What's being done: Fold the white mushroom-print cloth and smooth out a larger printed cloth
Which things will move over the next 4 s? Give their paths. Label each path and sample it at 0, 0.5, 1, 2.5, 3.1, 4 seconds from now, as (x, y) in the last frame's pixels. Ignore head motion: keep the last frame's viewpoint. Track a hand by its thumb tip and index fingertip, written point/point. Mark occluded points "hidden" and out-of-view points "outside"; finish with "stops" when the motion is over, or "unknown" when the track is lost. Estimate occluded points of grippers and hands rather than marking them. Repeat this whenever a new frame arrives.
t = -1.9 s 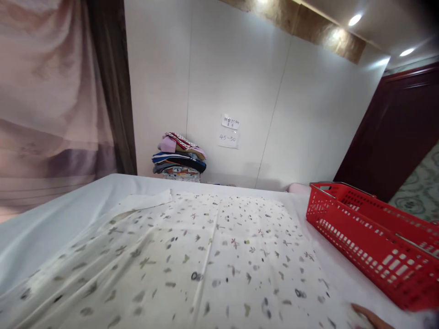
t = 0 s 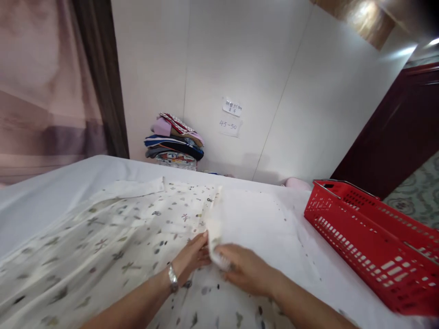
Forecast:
white mushroom-print garment: (175, 245) (180, 245) (174, 246) (148, 291) (149, 278) (149, 272)
left hand: (208, 233)/(216, 234) (177, 243)/(189, 244) (187, 253)/(194, 250) (179, 275)/(178, 275) (178, 286)/(180, 286) (176, 295)/(185, 289)
right hand: (226, 273)/(216, 252) (279, 218)/(277, 219) (282, 212)/(280, 213) (190, 277)/(186, 280) (188, 285)/(180, 281) (185, 294)/(176, 275)

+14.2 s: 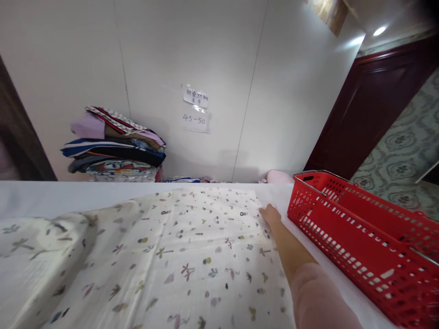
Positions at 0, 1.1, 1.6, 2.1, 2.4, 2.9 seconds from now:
white mushroom-print garment: (178, 260) (174, 269) (169, 288) outside outside outside

